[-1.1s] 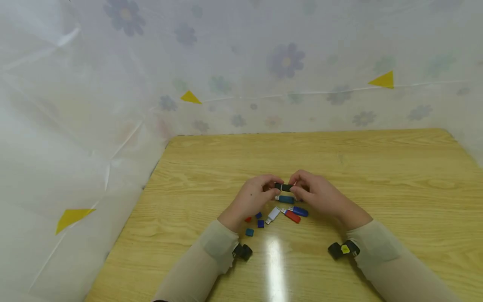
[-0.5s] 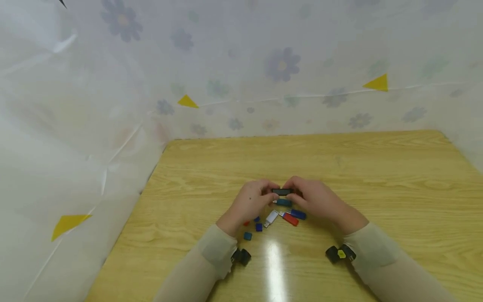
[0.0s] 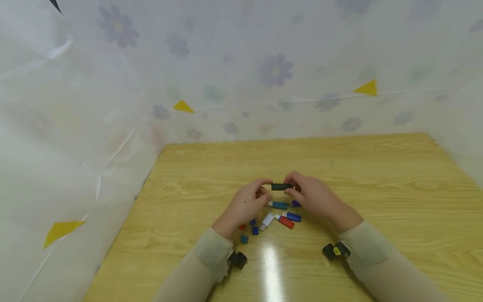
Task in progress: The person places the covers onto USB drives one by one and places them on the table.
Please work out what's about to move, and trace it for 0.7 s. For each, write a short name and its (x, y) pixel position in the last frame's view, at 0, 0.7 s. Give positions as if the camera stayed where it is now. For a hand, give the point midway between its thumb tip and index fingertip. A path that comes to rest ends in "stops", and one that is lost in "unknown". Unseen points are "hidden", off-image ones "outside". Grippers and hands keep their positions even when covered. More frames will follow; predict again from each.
black USB drive: (285, 186) (290, 178)
black USB cap: (275, 187) (283, 178)
right hand: (287, 189) (294, 178)

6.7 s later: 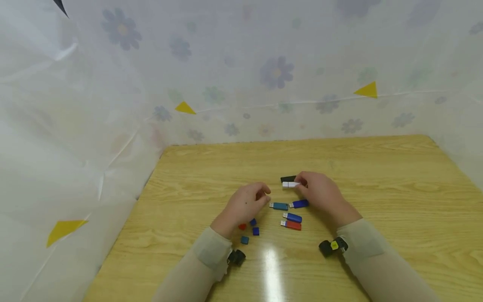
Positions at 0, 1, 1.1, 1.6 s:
left hand: (273, 196) (268, 203) (264, 208) (257, 222)

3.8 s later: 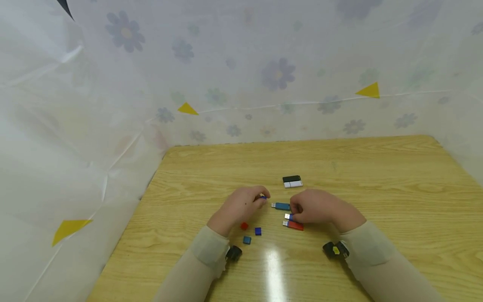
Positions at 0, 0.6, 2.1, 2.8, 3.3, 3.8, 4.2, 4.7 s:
blue USB drive: (292, 217) (291, 214) (283, 197) (280, 193) (280, 195) (280, 194) (281, 195) (294, 185)
blue USB cap: (263, 197) hidden (272, 196) (271, 195) (272, 196) (273, 196) (273, 196) (285, 184)
right hand: (297, 217) (297, 215) (284, 201) (281, 196) (280, 198) (281, 199) (281, 198) (296, 188)

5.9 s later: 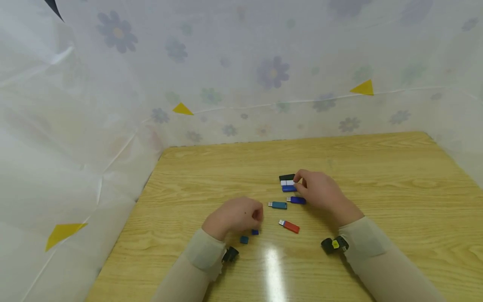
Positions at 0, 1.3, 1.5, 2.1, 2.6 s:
dark blue USB drive: (297, 200) (293, 201) (293, 202) (284, 196) (280, 198)
dark blue USB cap: (255, 232) (261, 199) (261, 197) (264, 196) (270, 198)
left hand: (261, 225) (269, 201) (270, 199) (271, 196) (276, 199)
right hand: (297, 185) (299, 203) (299, 203) (290, 200) (285, 201)

